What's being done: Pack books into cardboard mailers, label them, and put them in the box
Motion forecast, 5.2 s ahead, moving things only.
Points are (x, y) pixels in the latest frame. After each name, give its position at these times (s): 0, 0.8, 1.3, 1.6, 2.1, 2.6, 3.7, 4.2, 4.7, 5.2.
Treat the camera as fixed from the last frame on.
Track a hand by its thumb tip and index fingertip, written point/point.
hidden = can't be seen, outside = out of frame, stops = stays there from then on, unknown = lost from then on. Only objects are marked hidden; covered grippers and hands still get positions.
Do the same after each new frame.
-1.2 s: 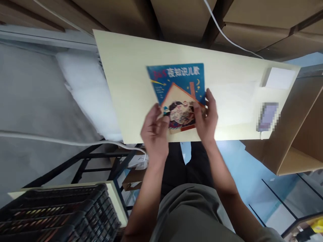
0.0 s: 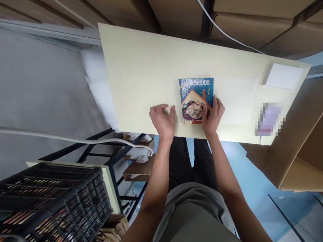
blue children's book: (196, 100) (197, 100) (196, 100) (199, 99) (214, 95) (225, 93) (226, 101) (231, 103) (198, 106) (118, 82)
white foam wrapping sheet: (226, 101) (225, 101) (223, 100) (223, 99) (232, 97) (234, 95) (227, 102) (229, 105) (203, 110) (128, 87)
left hand: (173, 106)/(167, 105) (188, 104)/(186, 102) (187, 105)/(183, 106) (192, 107)/(182, 102) (208, 108)/(203, 97) (220, 109)/(220, 99) (215, 108)/(211, 101) (226, 105)/(221, 103) (196, 115)/(189, 96) (110, 84)/(111, 74)
right hand: (206, 106)/(212, 94) (206, 107)/(210, 94) (205, 106)/(209, 94) (207, 106)/(210, 94) (214, 111)/(210, 104) (232, 109)/(225, 102) (239, 105)/(237, 100) (243, 105)/(240, 103) (194, 103)/(179, 101) (123, 75)/(139, 91)

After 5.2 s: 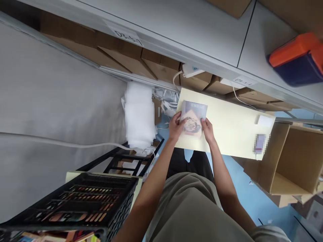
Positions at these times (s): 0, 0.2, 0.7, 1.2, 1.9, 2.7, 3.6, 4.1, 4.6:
left hand: (187, 119)/(182, 112) (187, 113)/(186, 107) (183, 112)/(181, 106) (169, 167)/(168, 161) outside outside outside outside outside
right hand: (203, 117)/(199, 123) (201, 114)/(200, 118) (203, 118)/(204, 116) (193, 149)/(190, 141) outside outside outside/(183, 229) outside/(139, 231) outside

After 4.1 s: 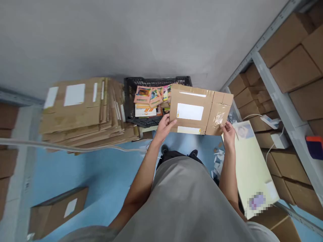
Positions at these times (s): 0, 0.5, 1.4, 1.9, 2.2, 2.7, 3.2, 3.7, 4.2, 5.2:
flattened cardboard mailer with white labels: (199, 111) (160, 114) (64, 102) (72, 103) (71, 99) (71, 66) (119, 68) (115, 75) (120, 76) (90, 113)
bunch of flattened cardboard mailers: (73, 104) (73, 104) (73, 104) (72, 110) (73, 104) (76, 71) (119, 72) (115, 79) (120, 80) (91, 113)
brown cardboard mailer with old tape: hidden hidden hidden hidden hidden outside (41, 108) (20, 111) outside (138, 96)
left hand: (177, 120)/(174, 115) (135, 123)/(133, 120) (48, 123)/(62, 125) (60, 129)/(62, 133) (50, 116)/(56, 120) (39, 94)/(51, 98) (90, 135)/(83, 121) (71, 127)/(68, 118) outside (139, 121)/(149, 119)
right hand: (220, 124)/(221, 121) (188, 120)/(190, 117) (84, 107)/(105, 94) (96, 106)/(104, 97) (94, 105)/(103, 99) (98, 80)/(107, 85) (120, 83)/(128, 83) (115, 88)/(122, 90) (116, 90)/(123, 92) (208, 99)/(199, 99)

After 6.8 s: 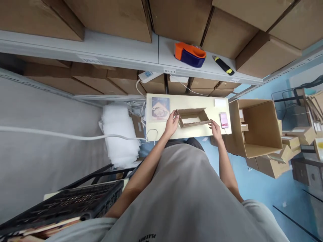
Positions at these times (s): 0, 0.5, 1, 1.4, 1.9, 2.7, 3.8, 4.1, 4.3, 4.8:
brown cardboard mailer with old tape: (193, 118) (192, 115) (193, 113) (200, 114) (199, 118) (196, 119) stops
orange and blue tape dispenser: (190, 55) (190, 55) (190, 55) (190, 55) (190, 55) (190, 55) (185, 52) (185, 55) (197, 88) (208, 110)
left hand: (180, 115)/(177, 110) (183, 110)/(176, 107) (179, 113)/(176, 110) (187, 114)/(186, 112) (193, 120)/(192, 119) (185, 118)/(187, 116) (184, 90)/(187, 84) (183, 90)/(184, 85) (193, 101)/(191, 99) (203, 111)/(196, 102)
right hand: (210, 123)/(208, 120) (206, 118)/(203, 119) (208, 120)/(204, 122) (209, 116)/(206, 117) (209, 123)/(207, 123) (206, 119)/(205, 116) (187, 58)/(189, 48) (185, 64)/(188, 59) (195, 96)/(191, 92) (205, 117)/(202, 113)

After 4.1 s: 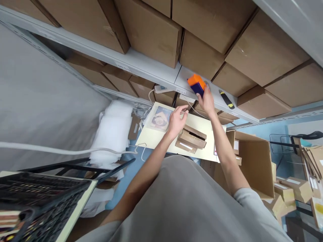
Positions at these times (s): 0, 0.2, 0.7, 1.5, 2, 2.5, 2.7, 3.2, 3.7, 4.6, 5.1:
brown cardboard mailer with old tape: (191, 140) (191, 140) (191, 140) (191, 140) (191, 140) (191, 140) (191, 140) (191, 140) (189, 139) (195, 140) (200, 141)
orange and blue tape dispenser: (197, 85) (198, 113) (202, 135) (210, 142) (209, 144) (201, 150) (205, 143) (199, 138) (198, 139) (200, 142) (219, 150)
left hand: (186, 111)/(189, 107) (191, 123)/(191, 120) (198, 134)/(195, 125) (212, 141)/(210, 138) (210, 143)/(207, 143) (188, 137)/(186, 139) (176, 128)/(174, 129) (174, 130)/(174, 131) (182, 131)/(178, 129) (188, 143)/(189, 129) (194, 145)/(191, 129)
right hand: (195, 92)/(199, 89) (194, 120)/(193, 114) (199, 140)/(198, 136) (209, 152)/(208, 146) (208, 153)/(207, 149) (205, 154)/(205, 154) (206, 144)/(209, 148) (198, 139)/(201, 142) (198, 140)/(200, 143) (201, 144)/(204, 145) (220, 151)/(223, 155)

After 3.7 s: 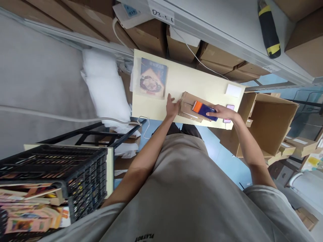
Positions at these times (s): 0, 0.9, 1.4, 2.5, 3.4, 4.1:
brown cardboard mailer with old tape: (193, 108) (200, 111) (207, 112) (206, 112) (207, 118) (206, 112)
orange and blue tape dispenser: (204, 110) (211, 114) (233, 121) (221, 114) outside outside
left hand: (183, 98)/(178, 93) (191, 113)/(192, 94) (199, 116)/(195, 94) (209, 121)/(209, 103) (208, 67)/(205, 36) (203, 106)/(190, 96)
right hand: (204, 116)/(206, 116) (208, 118)/(211, 118) (231, 126)/(233, 127) (222, 119)/(222, 118) (225, 0)/outside (213, 110)/(218, 107)

